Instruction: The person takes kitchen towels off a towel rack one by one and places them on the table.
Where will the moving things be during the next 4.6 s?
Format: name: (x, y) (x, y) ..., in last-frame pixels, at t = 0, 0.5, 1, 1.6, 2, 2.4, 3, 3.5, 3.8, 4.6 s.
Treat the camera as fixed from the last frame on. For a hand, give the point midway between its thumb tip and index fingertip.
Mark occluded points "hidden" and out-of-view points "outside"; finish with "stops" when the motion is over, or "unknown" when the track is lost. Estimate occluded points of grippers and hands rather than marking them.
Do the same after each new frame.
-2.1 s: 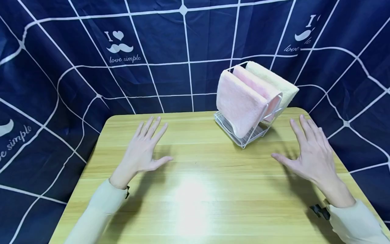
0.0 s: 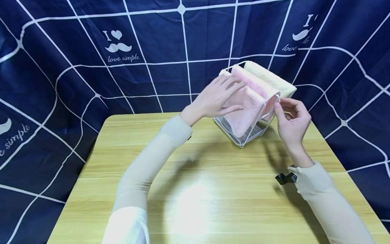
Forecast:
pale pink towel: (240, 106) (240, 106) (240, 106) (240, 106) (241, 106) (241, 105) (243, 105) (243, 104) (241, 103) (228, 103)
left hand: (251, 95) (258, 92) (257, 92) (254, 90) (253, 89) (252, 88) (252, 86) (252, 84) (249, 82) (231, 78)

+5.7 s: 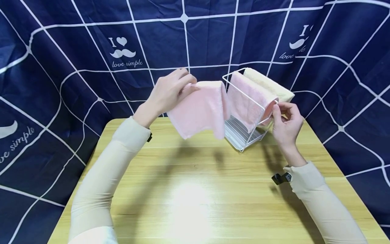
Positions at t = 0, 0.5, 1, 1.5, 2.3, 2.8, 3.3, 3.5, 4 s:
pale pink towel: (199, 108) (188, 116) (185, 131) (188, 145) (192, 157) (194, 150) (195, 146) stops
left hand: (201, 84) (188, 96) (186, 116) (190, 132) (198, 142) (203, 134) (205, 128) stops

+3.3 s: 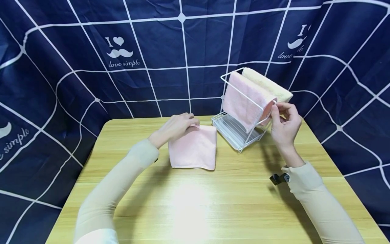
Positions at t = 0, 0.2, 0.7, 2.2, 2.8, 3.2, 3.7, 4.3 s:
left hand: (203, 128) (203, 127) (205, 126) (206, 131) (202, 130) (200, 128) (200, 126) (209, 115)

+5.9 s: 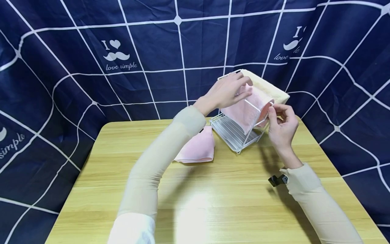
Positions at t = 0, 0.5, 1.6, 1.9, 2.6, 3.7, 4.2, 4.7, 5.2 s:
pink towel with tag: (245, 104) (245, 104) (245, 103) (245, 104) (246, 103) (247, 96) (246, 84) (239, 75) (228, 74)
left hand: (258, 88) (257, 88) (259, 91) (260, 91) (259, 89) (250, 75) (243, 66) (231, 57) (219, 55)

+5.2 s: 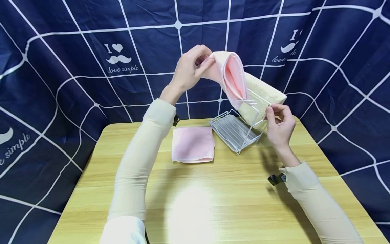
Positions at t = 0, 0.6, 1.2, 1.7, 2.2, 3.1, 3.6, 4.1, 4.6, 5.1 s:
pink towel with tag: (228, 76) (214, 75) (186, 90) (170, 101) (159, 114) (145, 136) (139, 150) (137, 160) (140, 165) (143, 164)
left hand: (219, 58) (204, 54) (186, 63) (168, 82) (155, 96) (143, 122) (137, 138) (136, 149) (143, 152) (150, 146)

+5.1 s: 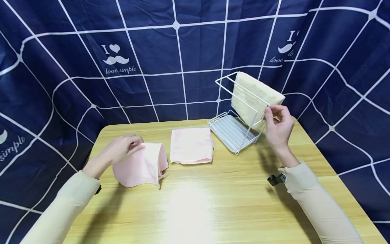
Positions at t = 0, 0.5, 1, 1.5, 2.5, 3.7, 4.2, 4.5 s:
pink towel with tag: (141, 165) (143, 161) (145, 157) (148, 150) (149, 146) stops
left hand: (147, 147) (152, 143) (157, 140) (159, 135) (161, 133) (199, 114) (224, 101) (243, 94)

